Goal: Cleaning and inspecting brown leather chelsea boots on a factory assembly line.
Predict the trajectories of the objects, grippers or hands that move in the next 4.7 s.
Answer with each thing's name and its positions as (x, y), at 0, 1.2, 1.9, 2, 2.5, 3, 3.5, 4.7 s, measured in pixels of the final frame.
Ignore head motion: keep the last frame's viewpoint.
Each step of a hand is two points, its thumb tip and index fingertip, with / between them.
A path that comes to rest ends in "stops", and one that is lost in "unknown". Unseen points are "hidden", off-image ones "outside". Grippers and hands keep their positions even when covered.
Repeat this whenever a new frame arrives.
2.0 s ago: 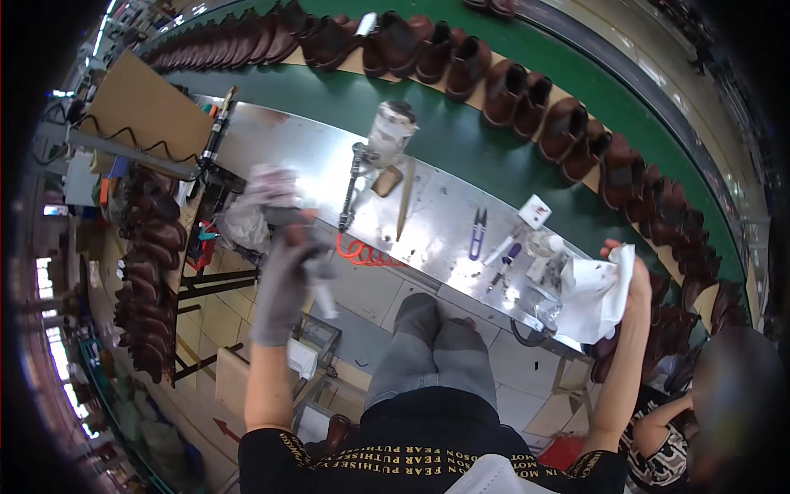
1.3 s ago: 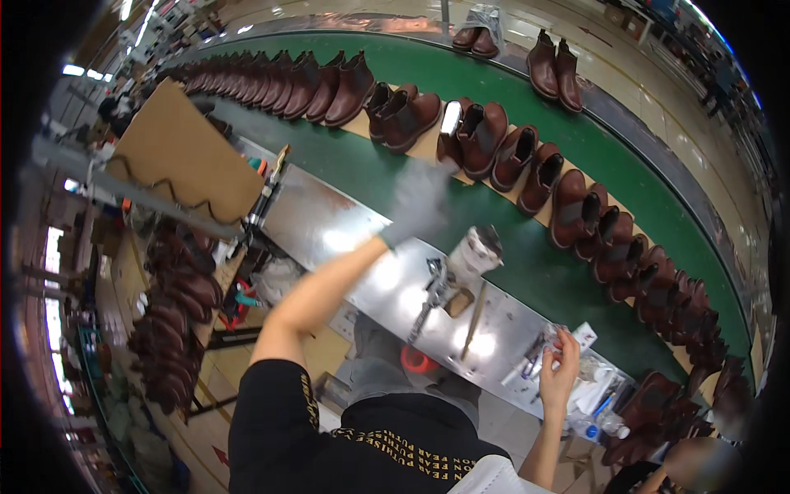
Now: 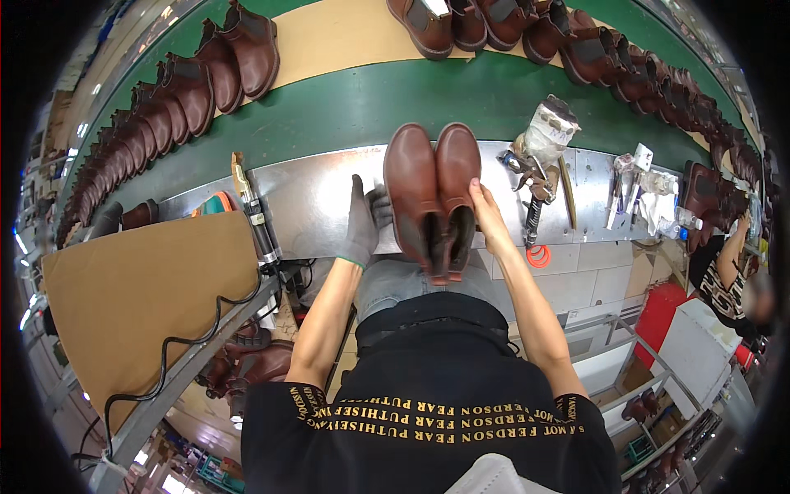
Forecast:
brown leather chelsea boot: (412, 191) (397, 175) (381, 189) (374, 199) (408, 179) (408, 187) (419, 185) (417, 187)
brown leather chelsea boot: (457, 191) (446, 184) (484, 203) (490, 216) (461, 185) (458, 187) (468, 183) (463, 180)
spray gun with wrapped cup: (537, 158) (537, 158) (537, 158) (537, 158) (537, 158) (537, 158) (559, 171) (519, 160)
left hand: (350, 179)/(387, 192) (385, 167)/(393, 169) (390, 142)/(389, 131) (382, 142)/(398, 135) (408, 138)/(391, 122) (392, 139)/(411, 130) (399, 131)/(418, 122) (417, 122)/(435, 118)
right hand: (480, 183)/(476, 186) (467, 176)/(482, 170) (478, 161)/(471, 160) (505, 166)/(472, 161) (455, 160)/(496, 133) (534, 212)/(562, 204) (524, 226)/(535, 209) (485, 237)/(489, 222)

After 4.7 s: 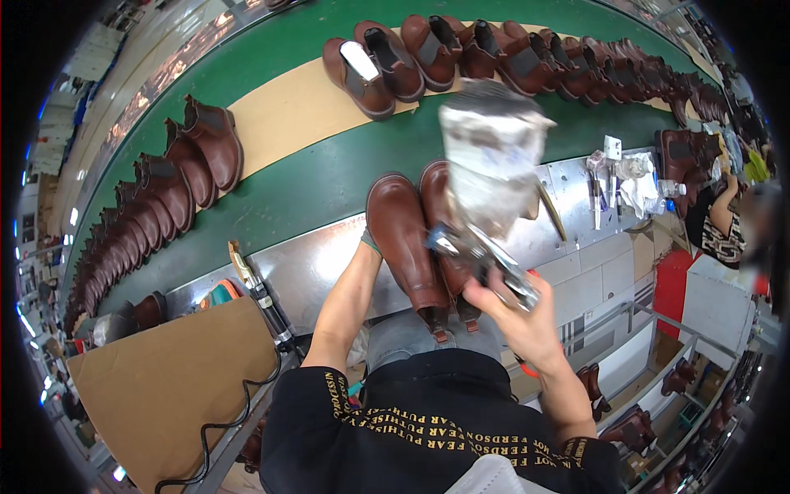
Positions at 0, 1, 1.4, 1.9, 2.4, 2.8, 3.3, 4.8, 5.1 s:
brown leather chelsea boot: (404, 245) (400, 242) (400, 241) (400, 242) (399, 242) (404, 228) (397, 210) (382, 258) (399, 263)
brown leather chelsea boot: (444, 228) (449, 234) (447, 235) (448, 233) (448, 234) (452, 211) (447, 197) (227, 164) (140, 259)
spray gun with wrapped cup: (485, 210) (537, 202) (519, 189) (540, 179) (510, 185) stops
left hand: (388, 183)/(404, 174) (387, 185)/(400, 179) (388, 184)/(401, 177) (390, 189)/(402, 183) (350, 240)/(354, 235) (382, 253)/(399, 236) (387, 244)/(420, 214) (355, 281)/(379, 268) (367, 278)/(382, 268)
right hand: (471, 292)/(472, 275) (509, 271)/(518, 250) (499, 254)/(516, 264) (513, 225)/(515, 220) (510, 252)/(528, 240) (489, 224)/(470, 215) (485, 207)/(464, 211) (310, 222)/(292, 132) (161, 270)/(153, 232)

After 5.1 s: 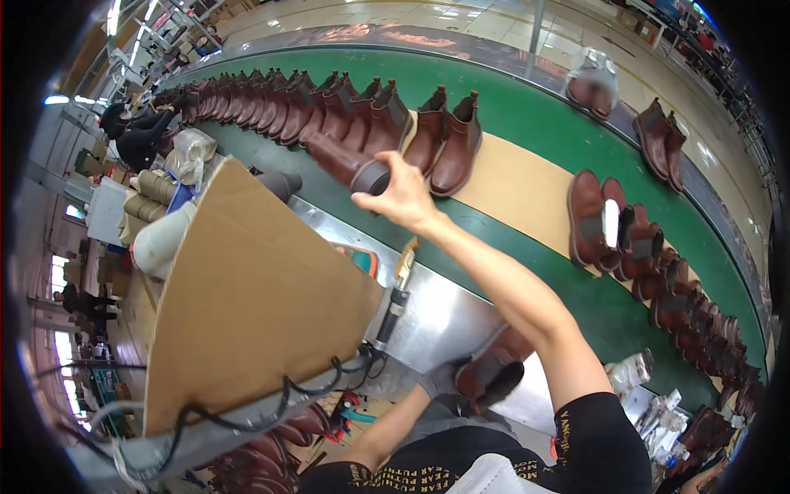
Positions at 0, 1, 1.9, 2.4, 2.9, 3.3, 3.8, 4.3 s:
brown leather chelsea boot: (494, 367) (496, 365) (550, 338) (552, 334) (551, 333) (558, 333) (534, 340) (518, 336)
brown leather chelsea boot: (349, 164) (446, 148) (593, 363) (588, 358) (587, 357) (593, 359) (569, 364) (555, 363)
spray gun with wrapped cup: (626, 377) (626, 377) (626, 377) (610, 374) (636, 397) (644, 424) (622, 405) (613, 402)
left hand: (466, 358)/(482, 360) (456, 351)/(477, 355) (531, 363)/(573, 358) (540, 362)/(576, 353) (537, 361)/(574, 351) (544, 361)/(583, 349) (521, 364)/(558, 358) (482, 316)/(503, 323)
right hand: (358, 197)/(380, 159) (454, 210)/(493, 162) (570, 413)/(587, 395) (589, 402)/(602, 402) (592, 420)/(596, 411) (588, 459)/(606, 440) (586, 422)/(590, 418) (538, 391)/(543, 376)

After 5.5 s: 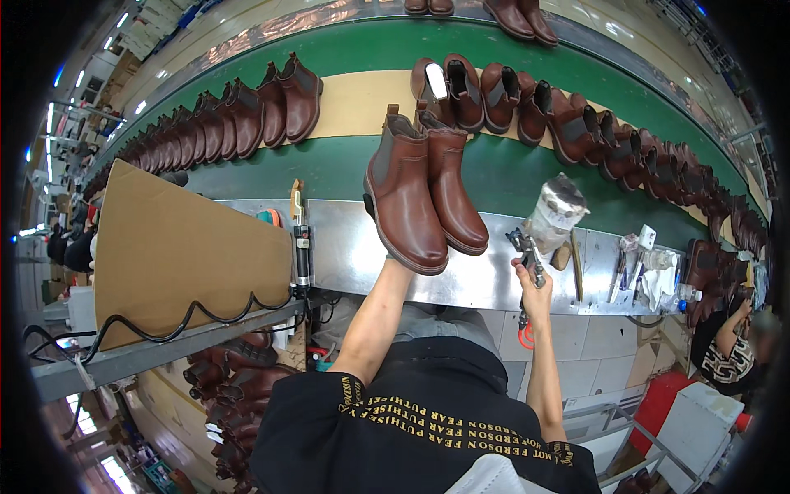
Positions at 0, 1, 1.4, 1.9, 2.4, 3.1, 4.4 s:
brown leather chelsea boot: (452, 185) (433, 165) (436, 190) (398, 134) (356, 95) stops
brown leather chelsea boot: (405, 198) (389, 179) (382, 179) (352, 145) (327, 99) stops
brown chelsea boot with white tag: (428, 86) (428, 86) (428, 86) (428, 86) (428, 86) (421, 97) (409, 243)
brown leather chelsea boot: (464, 93) (464, 93) (464, 93) (464, 93) (464, 93) (455, 92) (454, 238)
spray gun with wrapped cup: (543, 232) (464, 159) (466, 171) (479, 144) (537, 249) (531, 245) (539, 238)
left hand: (420, 191)/(420, 175) (422, 177)/(423, 161) (415, 183)/(416, 170) (348, 140)/(348, 129) (314, 107)/(315, 99) (439, 101)/(439, 101) (425, 207)/(371, 186)
right hand: (517, 267)/(517, 268) (439, 218)/(450, 196) (454, 240)/(463, 215) (446, 199)/(456, 182) (510, 290)/(514, 288) (523, 280)/(535, 269) (427, 209)/(475, 186)

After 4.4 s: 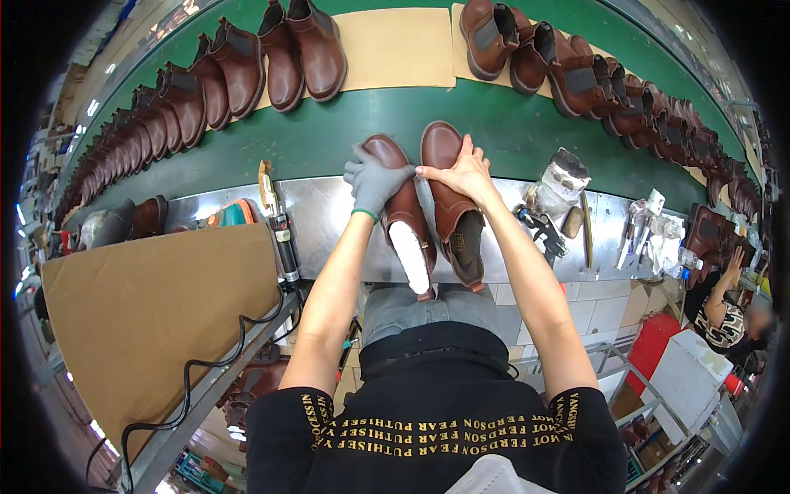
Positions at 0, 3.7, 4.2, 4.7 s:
brown leather chelsea boot: (453, 204) hidden hidden (315, 137)
spray gun with wrapped cup: (551, 205) (570, 198) (562, 196) (550, 181)
right hand: (421, 174)/(473, 140) (544, 254)/(549, 275) (538, 235)/(558, 220) (406, 156)/(355, 124)

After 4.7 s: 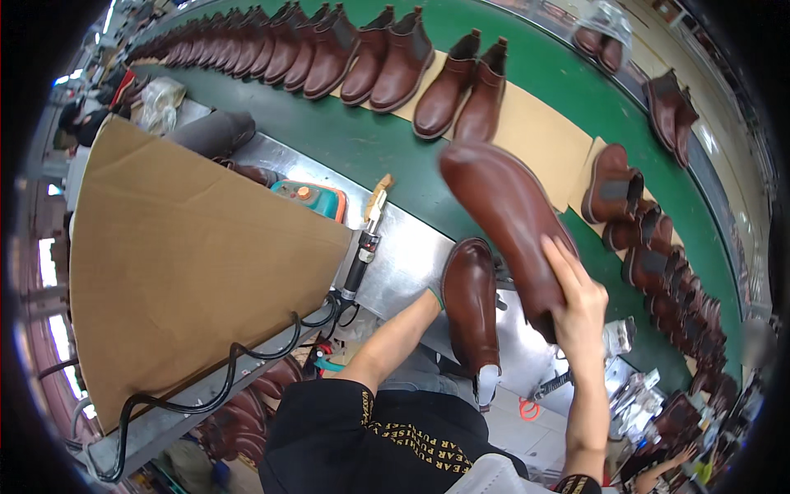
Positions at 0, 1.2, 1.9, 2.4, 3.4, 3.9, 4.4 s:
brown chelsea boot with white tag: hidden hidden (496, 310) (491, 305) (487, 299) (485, 297) (478, 303)
brown leather chelsea boot: (512, 228) (541, 218) (536, 335) (529, 329) (522, 324) (519, 324) (515, 329)
spray gun with wrapped cup: (611, 342) (611, 342) (611, 342) (611, 342) (609, 393) (602, 376) (629, 386)
right hand: (555, 288)/(546, 244) (575, 285)/(579, 253) (515, 391)/(542, 364) (532, 395)/(566, 384) (552, 417)/(570, 407) (548, 409)/(567, 398) (579, 403)/(573, 415)

